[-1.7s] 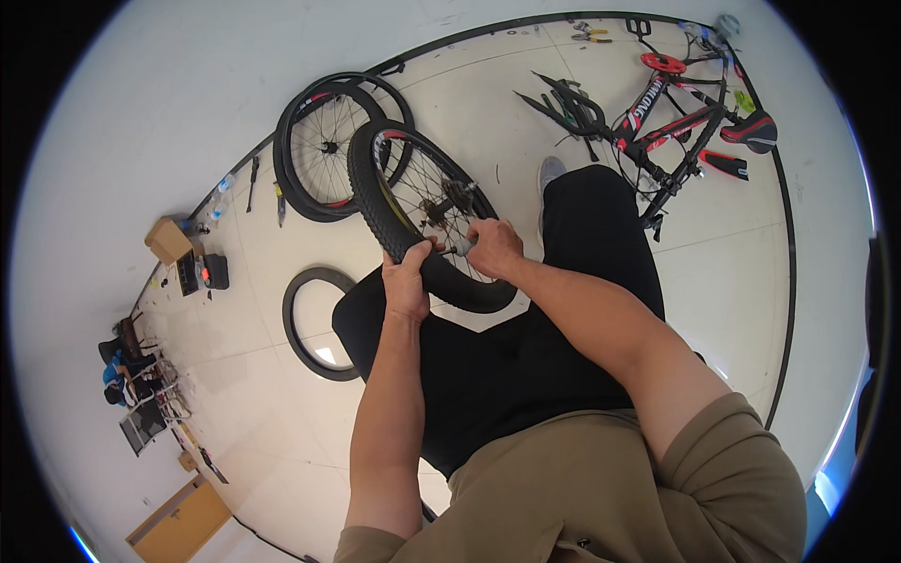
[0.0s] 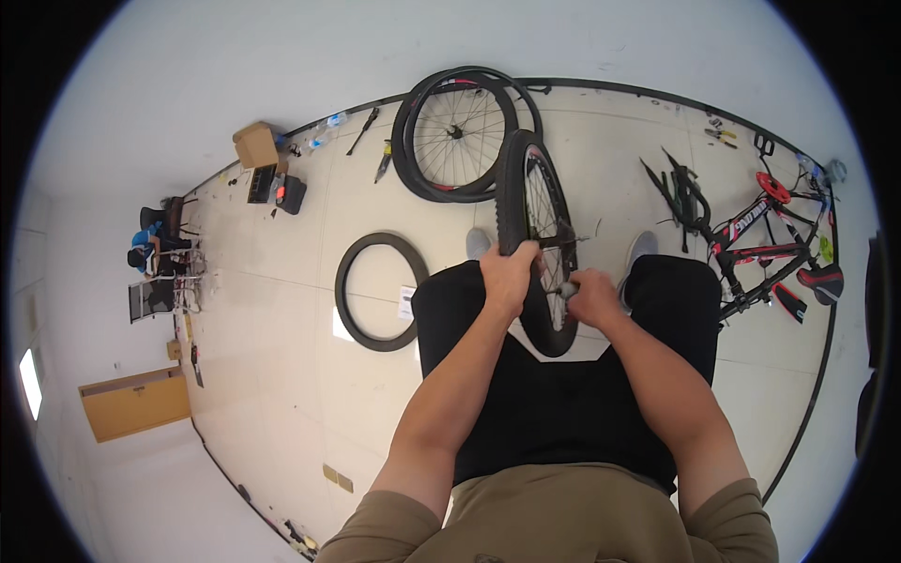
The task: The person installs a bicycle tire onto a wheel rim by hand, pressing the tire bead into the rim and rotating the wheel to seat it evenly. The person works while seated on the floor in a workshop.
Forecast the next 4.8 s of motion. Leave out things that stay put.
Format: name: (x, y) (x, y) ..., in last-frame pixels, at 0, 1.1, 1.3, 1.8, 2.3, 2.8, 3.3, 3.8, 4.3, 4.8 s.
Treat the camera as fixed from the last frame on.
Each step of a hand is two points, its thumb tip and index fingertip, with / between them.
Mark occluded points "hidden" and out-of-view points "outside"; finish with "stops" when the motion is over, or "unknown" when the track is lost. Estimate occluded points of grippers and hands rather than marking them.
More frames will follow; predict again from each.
bicycle wheel with knobby black tire and sprockets: (541, 239) (537, 246) (537, 245) (531, 248) (535, 249) (540, 249) (540, 252) (535, 248) (535, 203) (532, 205)
gray-handled screwdriver: (567, 290) (543, 322) (535, 316) (530, 303) (528, 292) (528, 289) (530, 297) (518, 295) (530, 275) (528, 275)
left hand: (536, 243)/(533, 247) (520, 251)/(516, 250) (507, 243)/(505, 241) (505, 245)/(502, 241) (510, 250)/(507, 246) (512, 256)/(507, 252) (493, 226)/(494, 236) (498, 230)/(499, 248) (518, 217)/(511, 222) (513, 199)/(495, 199)
right hand: (575, 299)/(569, 287) (556, 333)/(552, 328) (547, 332)/(542, 327) (541, 317)/(537, 309) (539, 304)/(533, 300) (536, 302)/(533, 296) (541, 317)/(542, 306) (544, 307)/(532, 303) (543, 290)/(537, 275) (540, 288)/(536, 275)

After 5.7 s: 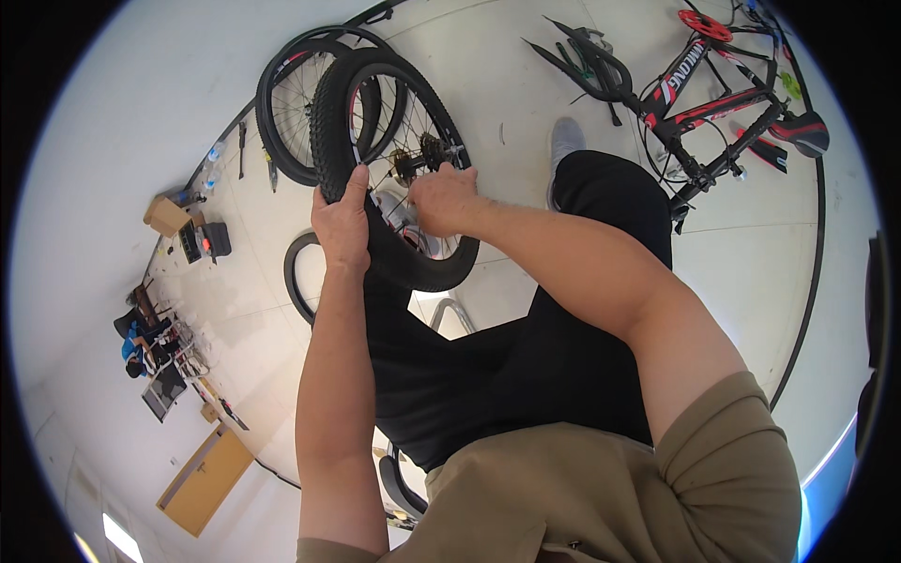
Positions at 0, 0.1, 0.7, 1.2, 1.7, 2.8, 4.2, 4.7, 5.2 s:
bicycle wheel with knobby black tire and sprockets: (397, 166) (396, 168) (402, 171) (402, 171) (403, 174) (407, 182) (416, 190) (407, 163) (396, 167)
gray-handled screwdriver: (417, 214) (415, 214) (409, 214) (402, 218) (399, 208) (399, 183) (398, 231) (412, 236) (410, 226)
left hand: (363, 167)/(353, 176) (364, 170)/(355, 179) (352, 189)/(356, 197) (355, 193)/(359, 200) (355, 195)/(361, 200) (377, 222)/(376, 221) (345, 181)/(357, 196) (354, 177)/(348, 178) (341, 155)/(345, 170)
right hand: (432, 222)/(422, 204) (433, 215)/(420, 204) (426, 226)/(420, 211) (418, 224)/(415, 209) (415, 208)/(414, 197) (412, 187)/(410, 177) (419, 230)/(415, 226) (431, 233)/(425, 222) (428, 224)/(422, 215)

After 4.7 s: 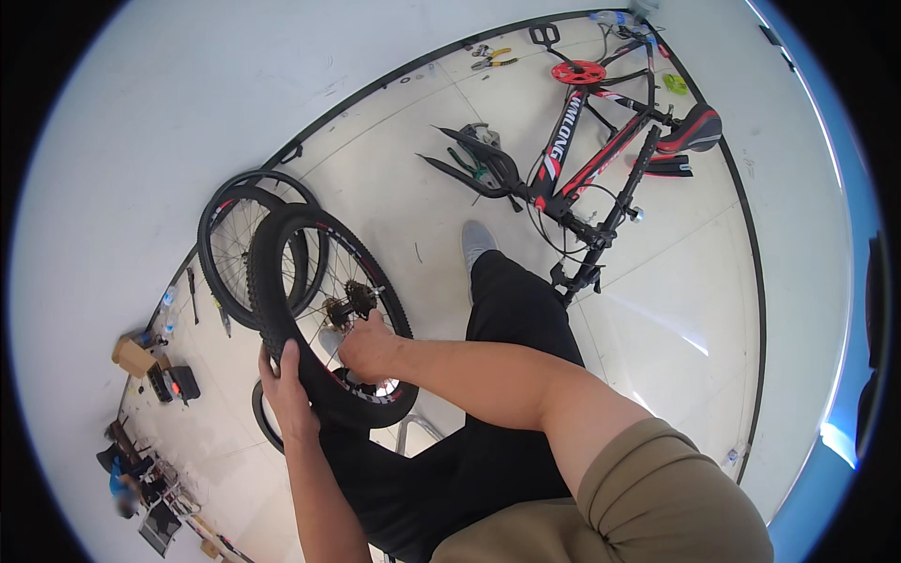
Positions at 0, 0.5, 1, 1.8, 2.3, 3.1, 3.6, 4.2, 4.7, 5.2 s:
bicycle wheel with knobby black tire and sprockets: (334, 312) (325, 318) (326, 326) (335, 354) (347, 358) stops
gray-handled screwdriver: (355, 374) (350, 365) (348, 359) (386, 365) (421, 371) (402, 370) (393, 368) (388, 361) (379, 357) (369, 358)
left hand: (291, 339)/(287, 336) (276, 319)/(283, 330) (277, 332)/(291, 340) (304, 377)/(323, 378) (325, 383)/(335, 379) (334, 383)/(339, 379) (327, 386)/(337, 381) stops
right hand: (370, 368)/(364, 359) (365, 361)/(359, 353) (373, 363)/(361, 347) (374, 333)/(379, 346) (408, 339)/(407, 348) (401, 344)/(395, 344) (391, 347)/(386, 345) (387, 344)/(382, 343) (381, 336)/(375, 339) (370, 328)/(365, 343)

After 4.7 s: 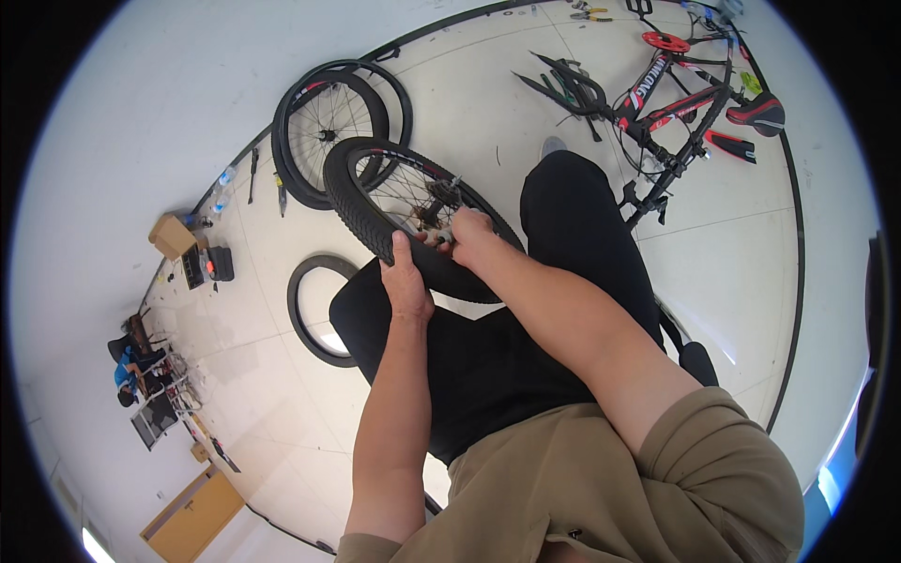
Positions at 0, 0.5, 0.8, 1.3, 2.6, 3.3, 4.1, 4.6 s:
gray-handled screwdriver: (446, 234) (440, 226) (443, 220) (452, 224) (422, 242) (419, 233) (420, 231) (407, 218)
left hand: (397, 233)/(405, 232) (395, 237)/(406, 235) (386, 235)/(402, 235) (400, 227)/(409, 228) (427, 257)/(391, 245) (430, 273)/(401, 249) (433, 275)/(403, 251) (442, 275)/(411, 251)
right hand: (454, 212)/(447, 216) (449, 196)/(439, 210) (451, 196)/(447, 206) (456, 211)/(450, 204) (441, 253)/(436, 249) (442, 236)/(438, 235) (441, 241)/(436, 238) (426, 226)/(421, 222)

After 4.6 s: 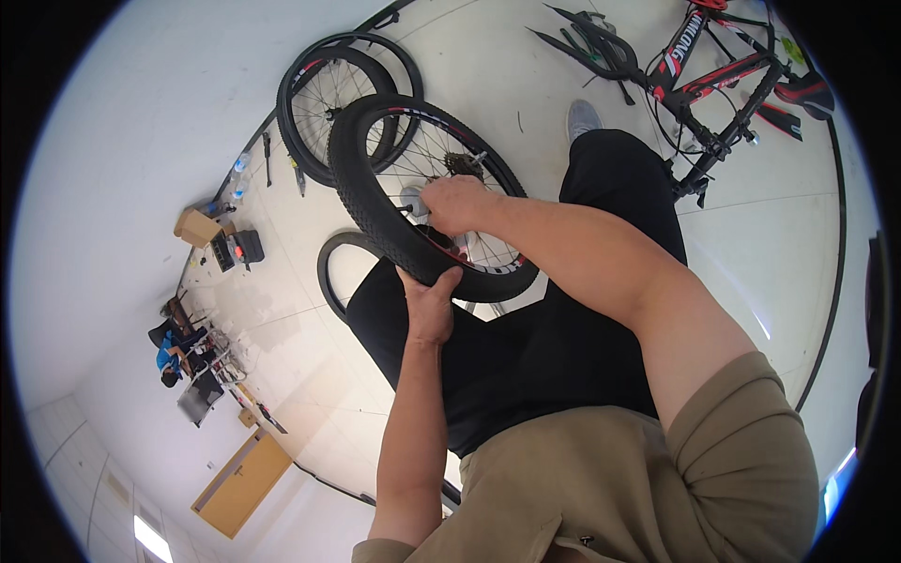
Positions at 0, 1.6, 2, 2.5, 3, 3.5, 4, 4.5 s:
bicycle wheel with knobby black tire and sprockets: (432, 197) (433, 180) (438, 189) (443, 200) (435, 187) (425, 179) (432, 183) (441, 197)
gray-handled screwdriver: (421, 207) (422, 194) (414, 190) (413, 202) (407, 196) (428, 230) (424, 209) (415, 196)
left hand: (460, 271)/(427, 244) (403, 199)/(375, 200) (424, 228)/(391, 228) (418, 252)/(389, 251) (373, 179)/(382, 184) (376, 186)/(367, 195) (384, 210)/(385, 214) (411, 247)/(408, 248)
right hand: (442, 215)/(438, 208) (440, 208)/(438, 192) (438, 207)/(433, 187) (434, 210)/(425, 201) (431, 199)/(419, 188) (459, 235)/(451, 227) (445, 216)/(441, 210) (441, 207)/(432, 198)

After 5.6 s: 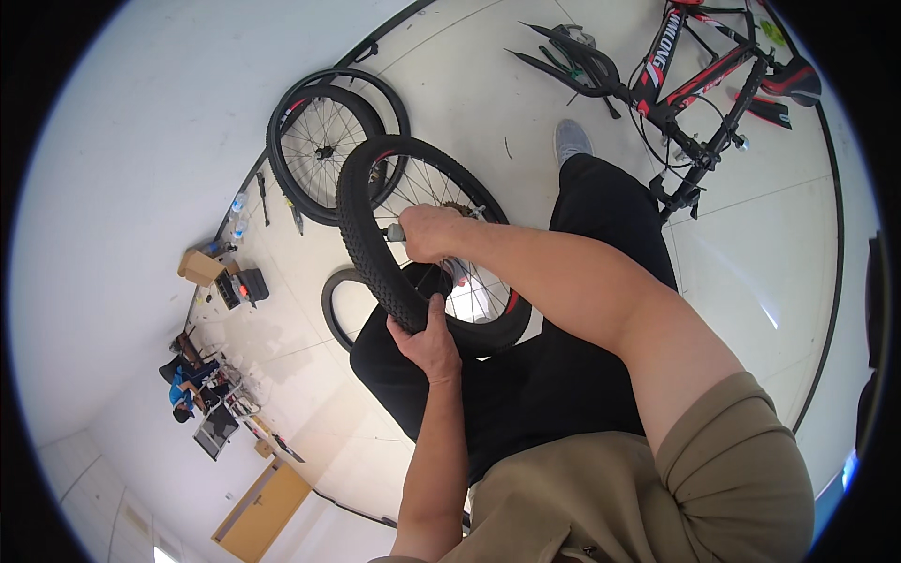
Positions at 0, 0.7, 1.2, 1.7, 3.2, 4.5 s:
bicycle wheel with knobby black tire and sprockets: (432, 243) (424, 209) (415, 191) (439, 181) (429, 197) (440, 242)
gray-handled screwdriver: (397, 232) (409, 177) (423, 179) (580, 124) (716, 233) (476, 228)
left hand: (431, 296)/(408, 296) (409, 229)/(384, 221) (382, 204)/(360, 190) (410, 186)/(388, 159) (381, 234)/(366, 216) (451, 249)/(424, 228)
right hand: (422, 246)/(418, 238) (419, 201)/(427, 193) (415, 214)/(420, 211) (573, 140)/(569, 140) (696, 243)/(706, 217) (485, 230)/(446, 212)

